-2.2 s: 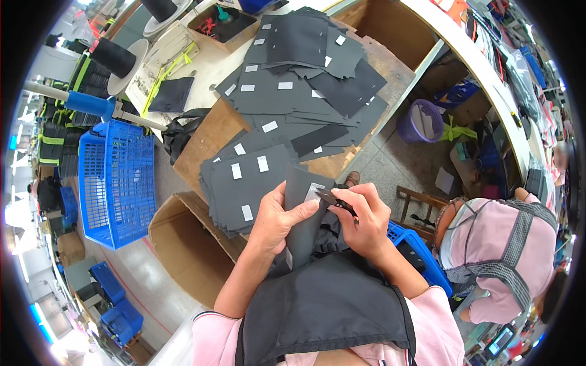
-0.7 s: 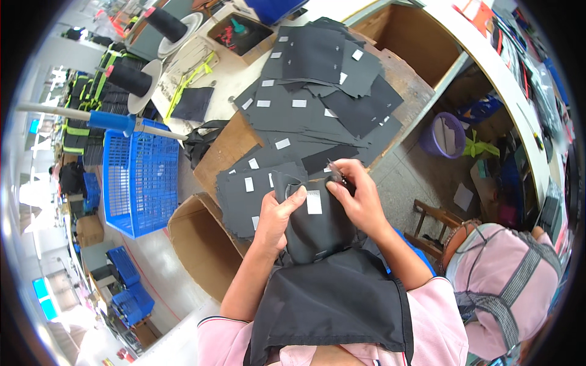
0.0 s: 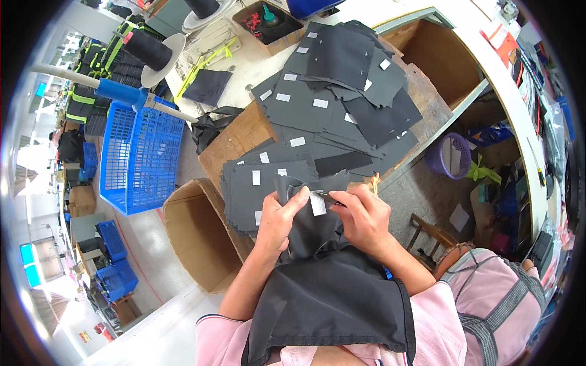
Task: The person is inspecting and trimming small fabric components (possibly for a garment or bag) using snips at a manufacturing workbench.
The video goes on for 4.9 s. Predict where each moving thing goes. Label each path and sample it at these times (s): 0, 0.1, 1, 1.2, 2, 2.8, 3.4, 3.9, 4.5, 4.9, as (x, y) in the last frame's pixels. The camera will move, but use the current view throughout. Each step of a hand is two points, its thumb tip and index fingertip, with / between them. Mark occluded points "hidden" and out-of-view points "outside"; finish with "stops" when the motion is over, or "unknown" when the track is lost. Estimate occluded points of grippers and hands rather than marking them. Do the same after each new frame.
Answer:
metal thread snips with orange cord: (331, 199) (332, 200) (341, 82) (350, 92) (393, 178) (335, 203) (333, 203) (333, 206) (349, 179) (336, 192)
dark gray fabric panel with white patches: (309, 218) (304, 216) (266, 187) (246, 205) stops
dark gray fabric panel with white patches: (340, 57) (340, 57) (341, 53) (339, 62) (323, 186) (293, 223) (292, 226) (290, 228) (296, 223) (302, 235)
left hand: (306, 188)/(309, 191) (303, 187)/(308, 191) (267, 185)/(246, 161) (280, 174)/(265, 150) (294, 170)/(291, 165) (310, 190)/(312, 193) (310, 192)/(312, 198) (309, 194)/(311, 200) (306, 213)/(292, 211) (310, 202)/(315, 193)
right hand: (335, 207)/(336, 194) (334, 207)/(335, 194) (348, 85)/(349, 76) (358, 92)/(357, 94) (377, 180)/(379, 180) (339, 210)/(337, 195) (338, 211)/(337, 199) (337, 212)/(334, 200) (341, 185)/(338, 170) (321, 203)/(323, 195)

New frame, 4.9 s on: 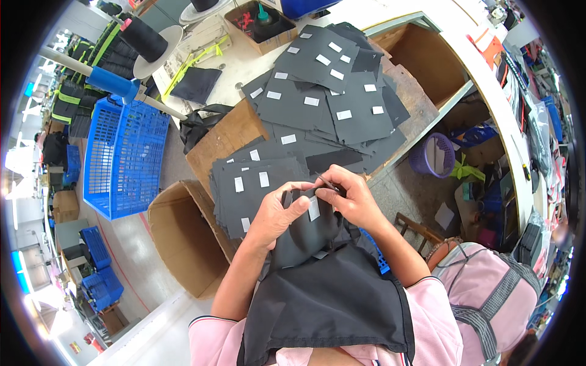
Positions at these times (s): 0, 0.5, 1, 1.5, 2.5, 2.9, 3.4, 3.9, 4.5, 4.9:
metal thread snips with orange cord: (331, 187) (328, 208) (326, 208) (350, 199) (338, 204) (342, 209) (334, 205) (334, 207) (347, 196) (342, 190)
dark gray fabric panel with white patches: (302, 229) (303, 232) (303, 233) (296, 182) (299, 220) (296, 221) (299, 224) (299, 224) (308, 214) (314, 223)
left hand: (308, 196)/(311, 188) (305, 189)/(303, 204) (305, 188)/(304, 206) (257, 165)/(268, 172) (309, 203)/(308, 193) (305, 206)/(306, 197) (308, 208)/(308, 200) (311, 209)/(312, 200) (306, 204)/(310, 195) (311, 198)/(312, 198)
right hand: (317, 198)/(319, 190) (331, 215)/(332, 198) (331, 216)/(330, 200) (339, 202)/(334, 186) (335, 211)/(340, 193) (339, 213)/(341, 199) (338, 210)/(338, 195) (339, 212)/(339, 198) (340, 206)/(340, 192) (335, 199)/(340, 186)

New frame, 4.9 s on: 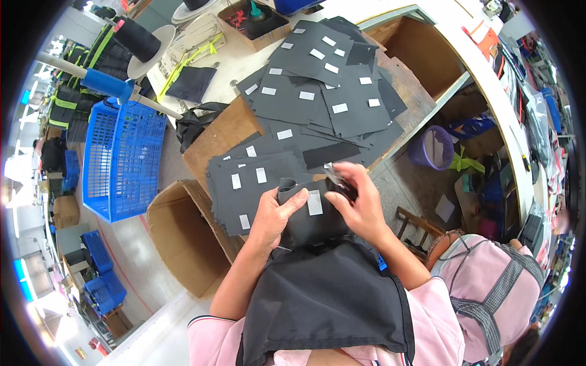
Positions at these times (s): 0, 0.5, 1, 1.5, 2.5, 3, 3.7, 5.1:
metal thread snips with orange cord: (339, 181) (326, 198) (327, 198) (366, 154) (351, 150) (334, 163) (339, 192) (360, 190)
dark gray fabric panel with white patches: (311, 216) (306, 219) (305, 220) (282, 209) (256, 182) stops
dark gray fabric panel with white patches: (354, 101) (354, 101) (354, 101) (354, 101) (339, 116) (319, 180) (313, 192) (332, 221)
left hand: (308, 191)/(308, 191) (304, 193)/(308, 198) (305, 189)/(308, 198) (257, 187)/(253, 184) (322, 148)/(311, 139) (323, 177)/(328, 171) (317, 192)/(319, 191) (329, 201)/(327, 198)
right hand: (332, 191)/(337, 177) (334, 208)/(332, 194) (337, 208)/(334, 195) (359, 161)/(367, 145) (338, 149)/(344, 150) (332, 172)/(331, 150) (348, 200)/(348, 185) (349, 198)/(356, 186)

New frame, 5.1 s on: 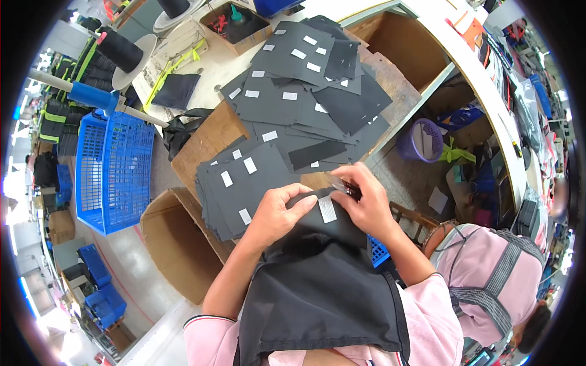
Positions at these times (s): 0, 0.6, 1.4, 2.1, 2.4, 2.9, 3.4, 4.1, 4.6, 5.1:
metal thread snips with orange cord: (346, 187) (335, 211) (335, 204) (330, 180) (327, 149) (316, 161) (309, 186) (312, 191) (325, 181) (329, 181)
dark gray fabric panel with white patches: (320, 220) (314, 214) (310, 207) (271, 180) (267, 173) (281, 208) (283, 200) (289, 200) (293, 200) (289, 223)
left hand: (316, 200)/(314, 197) (312, 198)/(315, 203) (310, 196)/(313, 200) (225, 169)/(234, 168) (219, 184)/(217, 176) (280, 178)/(283, 175) (281, 183)/(284, 177) unknown
right hand: (336, 196)/(342, 183) (338, 217)/(336, 199) (340, 210)/(338, 197) (336, 159)/(309, 165) (309, 157)/(310, 152) (311, 174)/(313, 148) (308, 193)/(309, 172) (310, 195)/(311, 177) (318, 190)/(324, 167) (311, 193)/(316, 188)

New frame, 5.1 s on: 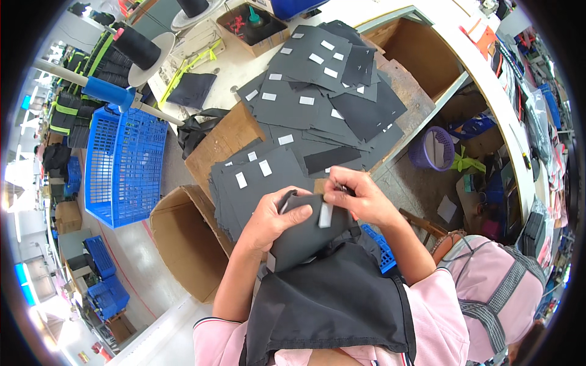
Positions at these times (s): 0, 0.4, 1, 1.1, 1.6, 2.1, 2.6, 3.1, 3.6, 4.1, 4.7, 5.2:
metal thread snips with orange cord: (344, 188) (336, 203) (337, 201) (337, 201) (338, 199) (336, 202) (332, 199) (334, 133) (341, 142) (364, 165) (337, 193) (340, 200)
dark gray fabric panel with white patches: (304, 229) (303, 228) (300, 226) (301, 226) (304, 227) (304, 226) (303, 222) (260, 190) (245, 193) stops
dark gray fabric panel with white patches: (288, 102) (288, 102) (288, 102) (288, 102) (288, 102) (288, 102) (288, 102) (288, 102) (300, 147) (316, 208) (301, 220) (296, 227)
right hand: (326, 199)/(331, 195) (334, 211)/(338, 192) (341, 210)/(340, 192) (342, 210)/(340, 192) (345, 208)/(341, 196) (339, 208)/(339, 192) (334, 203)/(335, 192) (325, 129)/(330, 128) (339, 159)/(343, 155) (355, 165)/(359, 159) (345, 200)/(344, 184) (352, 206)/(343, 192)

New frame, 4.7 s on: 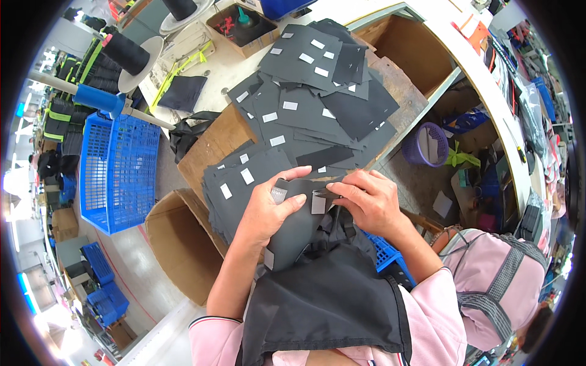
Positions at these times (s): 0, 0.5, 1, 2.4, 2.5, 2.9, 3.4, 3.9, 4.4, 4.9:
metal thread snips with orange cord: (331, 194) (334, 201) (343, 201) (346, 198) (344, 200) (338, 206) (341, 200) (333, 200) (353, 191) (328, 173)
dark gray fabric panel with white patches: (295, 222) (289, 230) (291, 230) (298, 228) (297, 231) (297, 235) (306, 223) (293, 207) (295, 219) (277, 188)
left hand: (307, 199)/(307, 172) (302, 208)/(317, 176) (313, 210)/(319, 178) (313, 205)/(317, 170) (314, 207)/(318, 172) (319, 214)/(323, 178) (325, 213)/(322, 177) (315, 208)/(298, 185) (308, 209)/(301, 194) (261, 202)/(260, 186)
right hand: (338, 201)/(337, 185) (346, 206)/(336, 193) (357, 206)/(352, 193) (350, 206)/(349, 187) (352, 206)/(347, 190) (351, 208)/(344, 199) (337, 209)/(335, 193) (329, 205)/(331, 188) (339, 191)/(341, 177) (316, 178)/(304, 178)

